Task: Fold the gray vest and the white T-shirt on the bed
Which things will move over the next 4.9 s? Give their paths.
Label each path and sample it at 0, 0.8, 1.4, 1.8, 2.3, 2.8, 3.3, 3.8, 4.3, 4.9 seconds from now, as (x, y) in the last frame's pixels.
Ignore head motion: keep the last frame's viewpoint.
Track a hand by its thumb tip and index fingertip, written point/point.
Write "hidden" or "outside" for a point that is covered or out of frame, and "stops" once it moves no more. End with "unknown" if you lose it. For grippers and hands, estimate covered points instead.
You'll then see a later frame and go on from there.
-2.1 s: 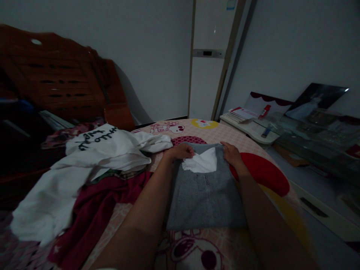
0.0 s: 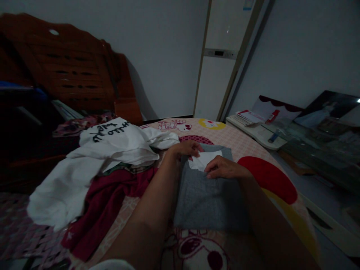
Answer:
gray vest with white collar: (209, 187) (209, 187) (210, 186) (209, 185) (209, 183) (210, 182) stops
left hand: (198, 158)/(201, 155) (202, 164)/(203, 160) (189, 144)/(188, 143) (190, 147)/(188, 145) (196, 139)/(196, 139) (191, 168)/(188, 169) (190, 171)/(191, 165) (187, 169)/(188, 163) (208, 183)/(210, 170) (187, 149)/(184, 146)
right hand: (207, 177)/(205, 178) (209, 164)/(205, 161) (228, 152)/(229, 147) (225, 152)/(227, 150) (232, 156)/(230, 151) (232, 174)/(235, 178) (238, 173)/(240, 176) (236, 173)/(236, 172) (224, 178)/(220, 168) (235, 168)/(232, 161)

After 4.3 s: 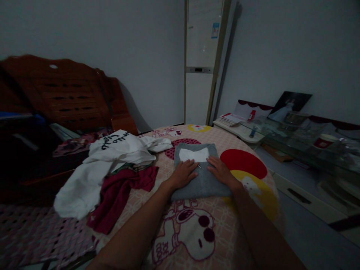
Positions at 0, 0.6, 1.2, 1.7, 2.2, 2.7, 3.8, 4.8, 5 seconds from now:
gray vest with white collar: (200, 171) (201, 172) (201, 175) (201, 174) (200, 170) (201, 176) (201, 180) stops
left hand: (196, 172)/(198, 162) (178, 150)/(175, 148) (177, 149)/(176, 146) (179, 146)/(178, 146) (180, 145)/(179, 144) (176, 163)/(180, 158) (180, 180)/(175, 185) (200, 179)/(202, 168) (200, 179)/(203, 168)
right hand: (209, 167)/(206, 160) (218, 159)/(216, 155) (213, 148)/(213, 149) (213, 148)/(216, 146) (215, 148)/(217, 146) (224, 164)/(223, 161) (229, 174)/(225, 175) (227, 165)/(228, 169) (226, 167)/(228, 171)

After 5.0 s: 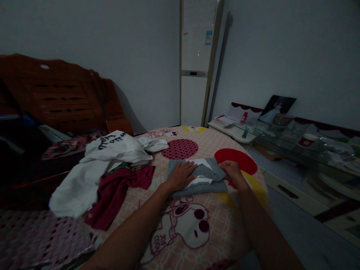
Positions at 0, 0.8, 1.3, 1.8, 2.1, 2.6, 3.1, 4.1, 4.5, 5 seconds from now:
left hand: (195, 176)/(198, 166) (214, 189)/(220, 182) (214, 191)/(219, 185) (214, 195)/(219, 185) (214, 196)/(219, 186) (211, 187)/(217, 184) (191, 174)/(194, 166) (181, 167)/(182, 159) (176, 162)/(175, 156) (175, 162)/(177, 161)
right hand: (220, 164)/(221, 168) (216, 164)/(220, 172) (222, 164)/(223, 170) (217, 163)/(219, 167) (219, 162)/(219, 163) (205, 166)/(200, 161) (202, 167)/(198, 162) stops

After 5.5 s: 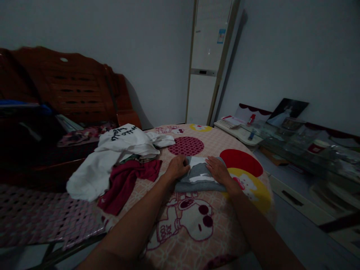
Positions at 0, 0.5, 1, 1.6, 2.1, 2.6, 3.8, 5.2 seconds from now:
left hand: (188, 166)/(187, 165) (188, 167)/(187, 167) (188, 168)/(187, 168) (187, 167)/(187, 167) (188, 166)/(188, 167) (185, 164)/(187, 159) (181, 161)/(178, 159) (185, 160)/(182, 160)
right hand: (207, 166)/(204, 161) (207, 166)/(204, 161) (207, 166)/(205, 161) (207, 166)/(204, 161) (207, 166)/(205, 161) (207, 166)/(204, 161) (218, 163)/(218, 161) (218, 163)/(220, 163)

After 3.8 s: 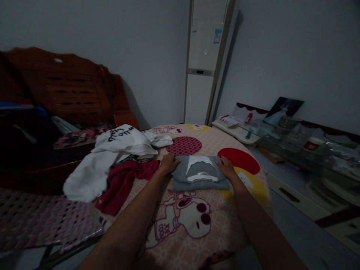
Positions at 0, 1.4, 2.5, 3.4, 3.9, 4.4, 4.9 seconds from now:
gray vest with white collar: (200, 173) (200, 171) (200, 170) (232, 149) (234, 150) (240, 150) (239, 150)
left hand: (179, 161)/(176, 159) (183, 159)/(180, 160) (183, 157)/(181, 155) (183, 158)/(182, 157) (183, 158)/(183, 158) unknown
right hand: (216, 162)/(216, 160) (216, 162)/(217, 162) (194, 157)/(201, 159) (238, 138)/(242, 141) (241, 142)/(244, 144) (222, 146)/(221, 144) (210, 158)/(209, 155)

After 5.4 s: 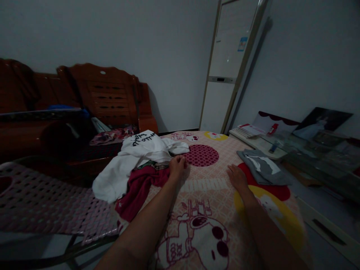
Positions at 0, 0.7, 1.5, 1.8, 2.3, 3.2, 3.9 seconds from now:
white T-shirt with black lettering: (149, 146) (149, 146) (148, 146) (152, 146) (169, 154) (209, 166) (205, 168)
left hand: (185, 157)/(185, 161) (175, 161)/(172, 161) (159, 155)/(161, 159) (172, 153)/(172, 163) (207, 168)/(201, 180) (195, 175)/(199, 163) (206, 167)/(208, 169)
right hand: (228, 170)/(227, 167) (228, 170)/(226, 167) (229, 171)/(227, 168) (222, 170)/(221, 165) (202, 182)/(197, 173) unknown

